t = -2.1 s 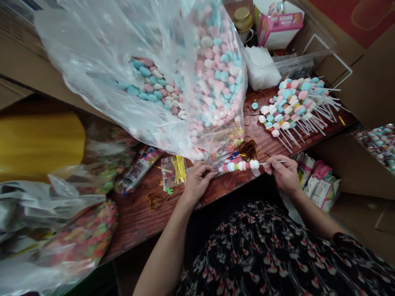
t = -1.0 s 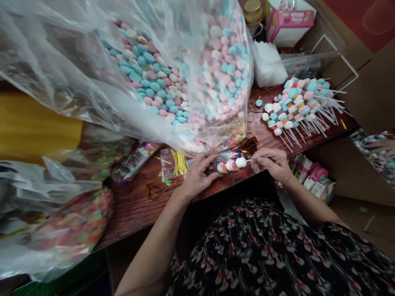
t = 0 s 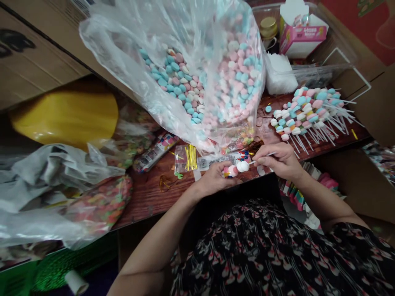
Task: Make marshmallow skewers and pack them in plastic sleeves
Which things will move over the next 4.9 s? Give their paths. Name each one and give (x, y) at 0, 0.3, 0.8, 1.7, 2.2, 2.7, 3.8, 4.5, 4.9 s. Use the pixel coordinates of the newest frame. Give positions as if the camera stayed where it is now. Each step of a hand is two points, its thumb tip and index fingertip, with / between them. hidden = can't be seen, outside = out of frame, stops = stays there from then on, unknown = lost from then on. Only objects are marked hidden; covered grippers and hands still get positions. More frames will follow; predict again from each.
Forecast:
pastel marshmallow skewer: (234, 170) (238, 168) (236, 166) (235, 171) (233, 170) (234, 171) (233, 175) (229, 174) (230, 180)
clear printed plastic sleeve: (222, 173) (229, 176) (227, 172) (227, 173) (226, 173) (222, 174) (227, 177) (227, 177) (228, 181)
left hand: (242, 182)/(237, 176) (244, 191)/(242, 181) (245, 181)/(242, 170) (235, 176)/(231, 174) (231, 177)/(232, 168) (228, 179)/(228, 179) (238, 183)/(231, 181) (230, 182)/(229, 180) (240, 189)/(231, 184)
right hand: (258, 161)/(254, 164) (257, 152)/(254, 156) (254, 153)/(254, 158) (258, 166)/(257, 168) (254, 165)/(252, 167) (262, 165)/(257, 168) (253, 168)/(254, 171) (247, 166)/(246, 167) (245, 178)/(249, 179)

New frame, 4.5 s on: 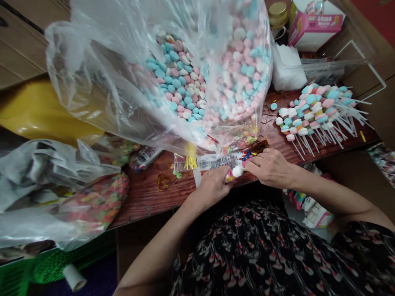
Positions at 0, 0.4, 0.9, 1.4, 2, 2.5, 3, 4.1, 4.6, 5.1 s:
pastel marshmallow skewer: (231, 175) (232, 181) (232, 181) (237, 184) (231, 189) (229, 191) (218, 199) hidden (234, 180) (237, 174)
clear printed plastic sleeve: (228, 178) (230, 182) (229, 182) (237, 184) (231, 189) (229, 192) (217, 201) hidden (234, 180) (237, 174)
left hand: (232, 182)/(231, 181) (242, 191)/(233, 186) (236, 201)/(241, 178) (252, 196)/(247, 194) (233, 169)/(237, 176) (227, 175)/(231, 179) (226, 181)/(224, 188) (243, 185)/(244, 187) (240, 171)/(239, 171) (244, 167)/(245, 169)
right hand: (250, 167)/(250, 168) (249, 181)/(252, 181) (250, 177)/(252, 177) (245, 182)/(246, 182) (242, 166)/(237, 168) (231, 169)/(230, 175) (231, 177)/(218, 179) (244, 180)/(244, 181) (273, 161)/(272, 164) (277, 153)/(273, 154)

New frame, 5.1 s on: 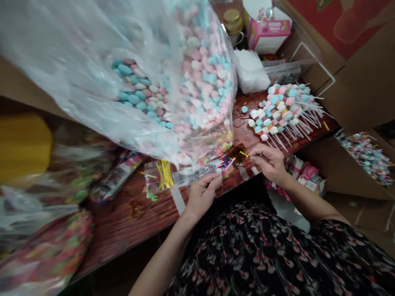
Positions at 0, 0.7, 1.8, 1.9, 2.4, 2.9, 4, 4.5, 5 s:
pastel marshmallow skewer: (215, 187) (204, 190) (208, 230) (207, 228) (206, 226) (207, 226) (210, 184) (194, 249) hidden
clear printed plastic sleeve: (215, 187) (204, 190) (208, 230) (207, 228) (206, 226) (207, 226) (210, 184) (195, 250) hidden
gold twist tie: (244, 155) (210, 178) hidden hidden (224, 225) (225, 225) hidden (176, 236) hidden
left hand: (220, 179)/(222, 180) (207, 181)/(206, 191) (224, 236)/(225, 234) (225, 232)/(226, 231) (220, 227)/(225, 225) (222, 228)/(225, 228) (221, 204)/(224, 203) (179, 241)/(171, 210) unknown
right hand: (247, 159)/(244, 161) (214, 182)/(212, 173) (225, 226)/(225, 222) (225, 213)/(219, 216) (234, 213)/(218, 219) (228, 219)/(223, 223) (211, 178)/(216, 184) (179, 230)/(176, 231) (248, 166)/(243, 165)

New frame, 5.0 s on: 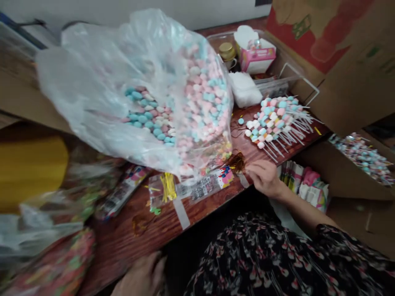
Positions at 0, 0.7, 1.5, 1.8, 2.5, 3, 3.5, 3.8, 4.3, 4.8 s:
pastel marshmallow skewer: hidden hidden (265, 153) (266, 156) (266, 155) (239, 175) (233, 178) (234, 185) stops
clear printed plastic sleeve: (204, 187) (204, 187) (208, 177) (206, 177) (205, 181) (201, 182) (203, 181) (203, 182) (204, 183) (207, 183)
right hand: (251, 171)/(246, 171) (279, 143)/(276, 144) (277, 153)/(280, 158) (271, 149)/(282, 154) (261, 146)/(282, 148) (263, 172)/(261, 173) (259, 178)/(253, 178) (262, 184)/(253, 183) (263, 185)/(254, 184) (259, 180)/(254, 180)

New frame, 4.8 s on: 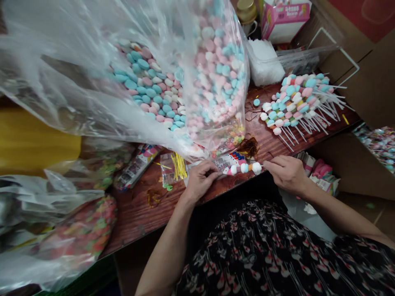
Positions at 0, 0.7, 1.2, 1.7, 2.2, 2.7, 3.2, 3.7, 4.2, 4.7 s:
pastel marshmallow skewer: (243, 169) (246, 166) (244, 164) (243, 169) (235, 169) (228, 172) (230, 173) (229, 168) (228, 173) (230, 178)
clear printed plastic sleeve: (217, 167) (219, 167) (219, 168) (222, 168) (220, 169) (216, 173) (220, 175) (217, 173) (218, 178) (223, 181)
left hand: (221, 172)/(218, 175) (222, 173)/(219, 178) (221, 173)/(224, 173) (225, 173)/(228, 174) (227, 173)/(229, 170) (232, 181)/(222, 174) (239, 187)/(235, 166) (214, 180)/(218, 174) (228, 182)/(226, 179) (237, 187)/(235, 182)
right hand: (270, 167)/(264, 167) (275, 164)/(267, 164) (270, 162)/(264, 162) (266, 163)/(262, 164) (262, 166)/(255, 166) (254, 172)/(249, 170) (251, 165)/(251, 167) (253, 162)/(248, 164) (252, 168)/(250, 169) (253, 168)/(248, 169)

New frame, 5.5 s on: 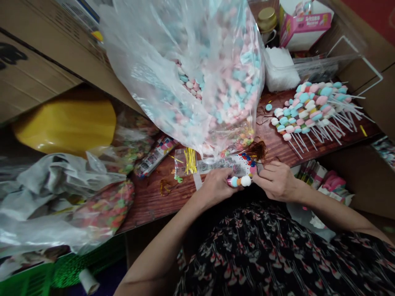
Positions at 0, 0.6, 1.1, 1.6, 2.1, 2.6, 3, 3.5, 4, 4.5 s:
pastel marshmallow skewer: (235, 182) (236, 182) (235, 179) (238, 175) (233, 168) (232, 185) (231, 191) (216, 207) (225, 190) (231, 185)
clear printed plastic sleeve: (229, 182) (235, 182) (235, 179) (238, 175) (234, 168) (232, 187) (231, 194) (214, 211) (225, 190) (230, 188)
left hand: (239, 186)/(231, 185) (244, 192)/(240, 179) (235, 182)/(233, 183) (238, 174)/(241, 176) (225, 164)/(228, 163) (225, 175)/(229, 170) (229, 174)/(231, 178) (233, 192)/(231, 202) (230, 186)/(232, 188) (239, 175)/(238, 175)
right hand: (261, 180)/(254, 180) (247, 181)/(246, 182) (246, 177)/(248, 178) (253, 162)/(254, 168) (238, 166)/(235, 157) (226, 170)/(224, 173) (226, 164)/(228, 167) (237, 188)/(232, 190) (262, 167)/(260, 166) (282, 155)/(281, 158)

